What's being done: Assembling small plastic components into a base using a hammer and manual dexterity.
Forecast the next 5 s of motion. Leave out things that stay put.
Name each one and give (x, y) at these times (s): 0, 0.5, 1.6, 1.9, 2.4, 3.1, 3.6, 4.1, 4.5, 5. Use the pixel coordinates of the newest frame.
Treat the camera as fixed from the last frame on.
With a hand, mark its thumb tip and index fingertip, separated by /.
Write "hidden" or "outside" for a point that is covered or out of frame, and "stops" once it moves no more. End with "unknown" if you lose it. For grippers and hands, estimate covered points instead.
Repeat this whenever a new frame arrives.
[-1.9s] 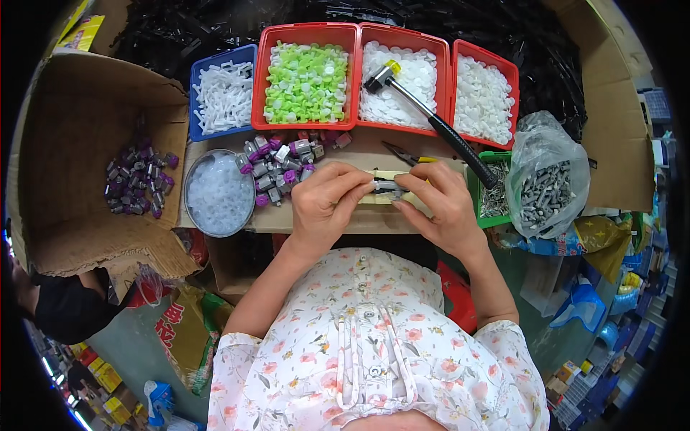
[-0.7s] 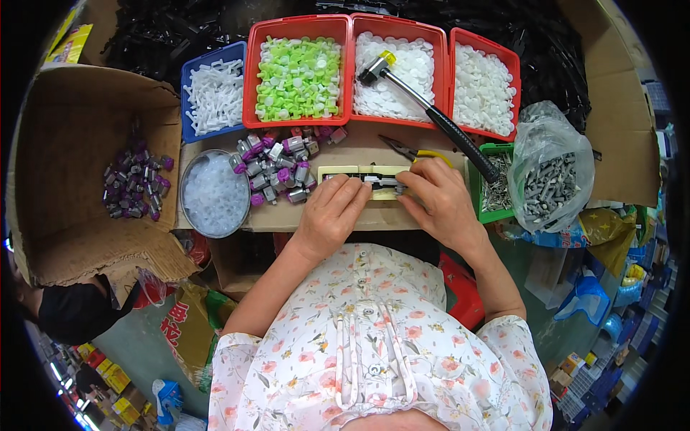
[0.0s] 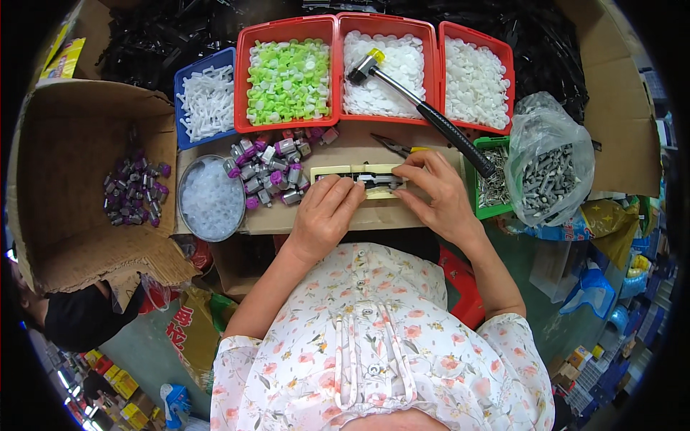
hammer with yellow tip and black grip: (420, 106) (420, 106) (420, 106) (420, 106) (420, 106) (420, 106) (420, 106) (421, 107) (458, 147) (448, 211)
black plastic cover shell: hidden hidden hidden (506, 39) (347, 160) (354, 181) (350, 181) (360, 179) stops
left hand: (354, 202)/(359, 184) (367, 195)/(366, 176) (345, 193)/(347, 177) (341, 178)/(337, 151) (335, 162)/(330, 130) (301, 180)/(289, 160) (323, 188)/(317, 172) (358, 206)/(365, 184) stops
right hand: (402, 194)/(400, 172) (415, 194)/(409, 179) (512, 69)/(518, 61) (504, 58)/(517, 43) (379, 177)/(377, 146) (378, 194)/(376, 170) (377, 194)/(373, 169) (432, 124)/(439, 104) (464, 179)/(471, 154) (464, 224)/(458, 198)

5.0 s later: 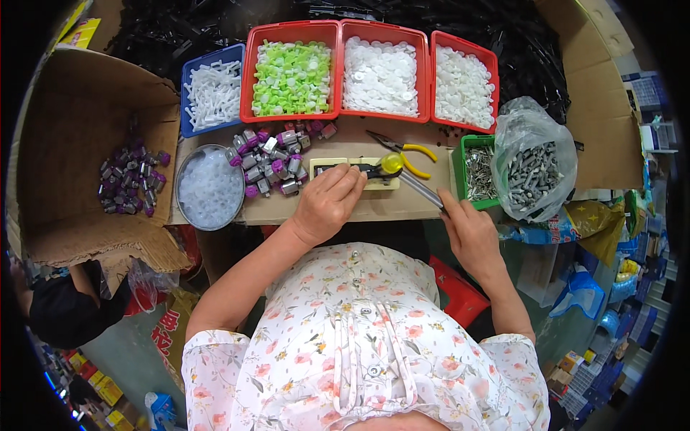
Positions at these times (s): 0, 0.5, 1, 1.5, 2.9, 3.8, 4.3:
hammer with yellow tip and black grip: (440, 205) (438, 209) (410, 186) (437, 182) (455, 207) (412, 102) (412, 102)
yellow-handled pliers: (401, 150) (401, 150) (401, 150) (401, 150) (401, 150) (403, 149) (422, 166)
black plastic base shell: (359, 175) (357, 175) (358, 174) (358, 176) (359, 175) (349, 155) (336, 165)
black plastic cover shell: (359, 170) (358, 170) (358, 170) (356, 172) (359, 170) (345, 153) (336, 162)
left hand: (353, 194)/(361, 175) (354, 199)/(364, 176) (359, 203)/(364, 175) (346, 202)/(352, 175) (352, 189)/(360, 171) (336, 138)/(349, 124) (349, 165)/(353, 151)
right hand: (455, 218)/(449, 192) (443, 219)/(438, 191) (425, 203)/(410, 175) (441, 194)/(436, 166) (459, 217)/(456, 192) (414, 171)/(419, 153) (427, 186)/(422, 173)

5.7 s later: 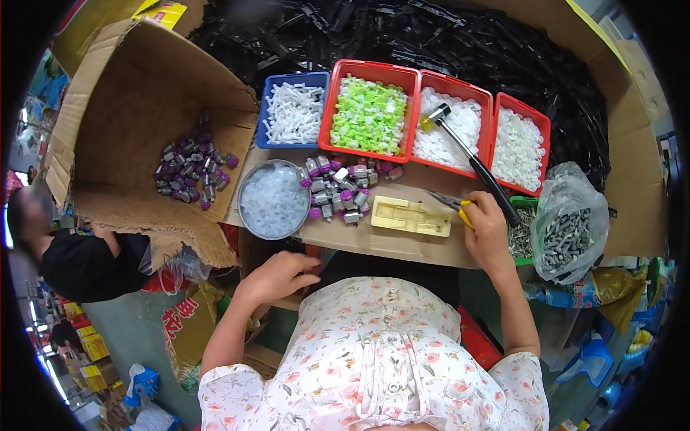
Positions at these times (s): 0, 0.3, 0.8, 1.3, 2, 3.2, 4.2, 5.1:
black plastic base shell: hidden hidden hidden (413, 196) (409, 214) hidden (411, 214) (411, 214)
small motor with purple cap: hidden hidden hidden hidden hidden (362, 200) (388, 204) (387, 209)
left hand: (316, 280)/(317, 264) (319, 110)/(314, 93) (260, 72)/(263, 61) (410, 223)/(425, 209) (402, 244)/(415, 233) (350, 214)/(352, 191) (380, 207)/(382, 194) (379, 227)/(386, 211)
right hand: (469, 219)/(465, 208) (469, 220)/(467, 202) (463, 226)/(467, 199) (425, 191)/(420, 179) (432, 217)/(426, 210) (374, 210)/(370, 191) (393, 219)/(397, 197) (395, 217)/(397, 203)

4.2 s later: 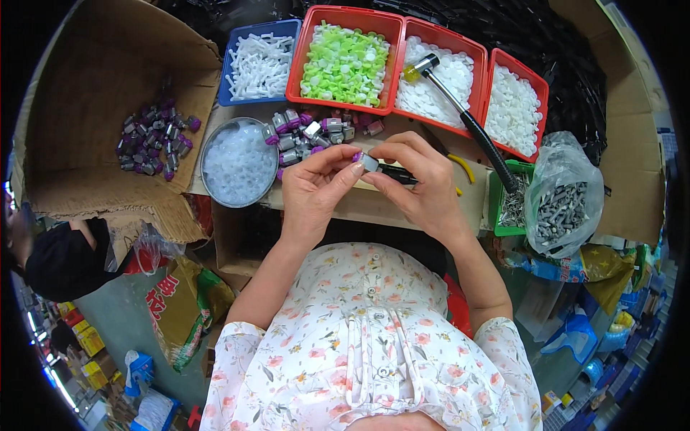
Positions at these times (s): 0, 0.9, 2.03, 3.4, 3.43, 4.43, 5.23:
small whitish plastic gear: hidden hidden hidden (396, 112) (397, 114) (399, 130) (392, 165)
thin metal axle pin: hidden hidden hidden (404, 119) (404, 121) (400, 134) (394, 157)
left hand: (358, 166)/(359, 151) (358, 189)/(365, 170) (345, 69)/(344, 63) (390, 110)/(390, 105) (390, 111)/(390, 106) (390, 130)/(391, 123) (392, 180)/(393, 154)
right hand: (373, 180)/(377, 154) (376, 177)/(377, 162) (506, 203)/(507, 202) (413, 132)/(413, 120) (412, 133)/(413, 122) (404, 140)/(408, 130) (403, 166)/(405, 158)

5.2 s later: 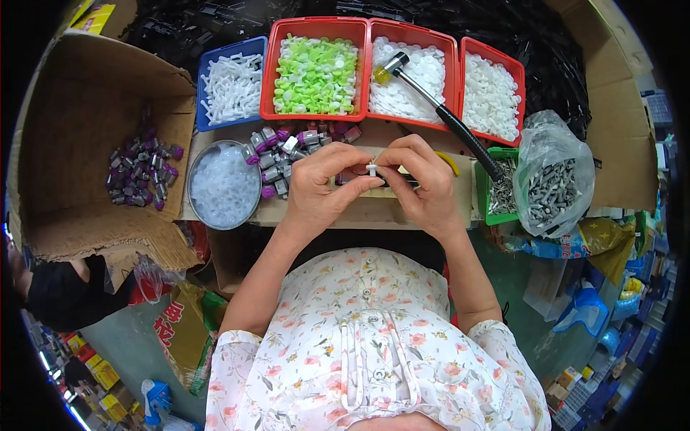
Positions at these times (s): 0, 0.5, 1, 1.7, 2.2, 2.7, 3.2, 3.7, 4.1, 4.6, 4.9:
thin metal axle pin: (373, 162) (365, 175) (364, 176) (364, 176) hidden hidden hidden hidden hidden hidden hidden
left hand: (374, 184)/(371, 159) (361, 196)/(356, 172) (363, 200)/(364, 181) (364, 200)/(365, 181) (360, 197)/(364, 181) (360, 199)/(367, 181) (357, 199)/(364, 183) (362, 198)/(365, 183) (365, 128)/(365, 119) (400, 97)/(396, 94) (396, 94)/(399, 93)
right hand: (383, 169)/(384, 161) (376, 181)/(375, 173) (377, 182)/(377, 173) (377, 179)/(378, 174) (378, 180)/(377, 172) (378, 181)/(376, 174) (376, 179)/(377, 171) (444, 172)/(444, 162) (506, 181)/(508, 174) stops

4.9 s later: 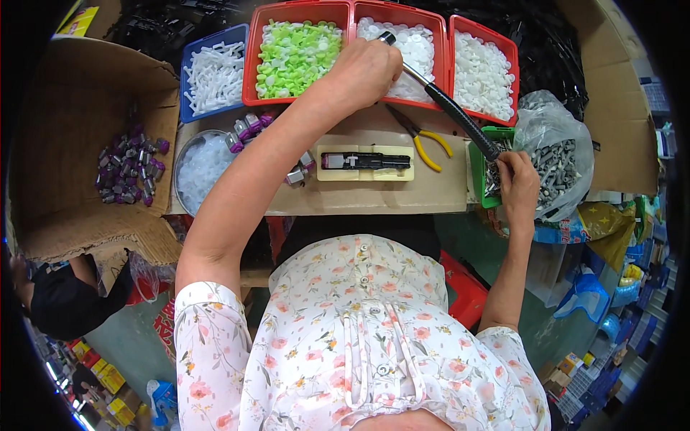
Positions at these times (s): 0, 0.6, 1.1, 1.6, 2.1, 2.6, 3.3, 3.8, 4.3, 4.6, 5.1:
round white plastic gear: hidden (418, 114) (412, 135) (395, 156) (388, 152) (373, 163) (356, 162) stops
thin metal axle pin: hidden (449, 136) (416, 139) (398, 157) (389, 150) (375, 159) (359, 155) stops
left hand: (384, 76)/(387, 74) (412, 119)/(409, 119) (402, 144)/(400, 140) (386, 154)/(392, 143) (376, 155)/(381, 147) (371, 177)/(370, 148) (353, 188)/(355, 173) (350, 190)/(358, 172) (348, 189)/(357, 171) (353, 185)/(359, 171) (349, 189)/(356, 173)
right hand: (502, 160)/(505, 157) (462, 138)/(463, 132) (421, 143)/(426, 139) (408, 144)/(401, 144) (394, 159)/(393, 147) (383, 168)/(385, 160) (370, 169)/(370, 162) (374, 169)/(372, 163) (373, 172)/(371, 162) (377, 173)/(370, 153) (383, 179)/(372, 161)

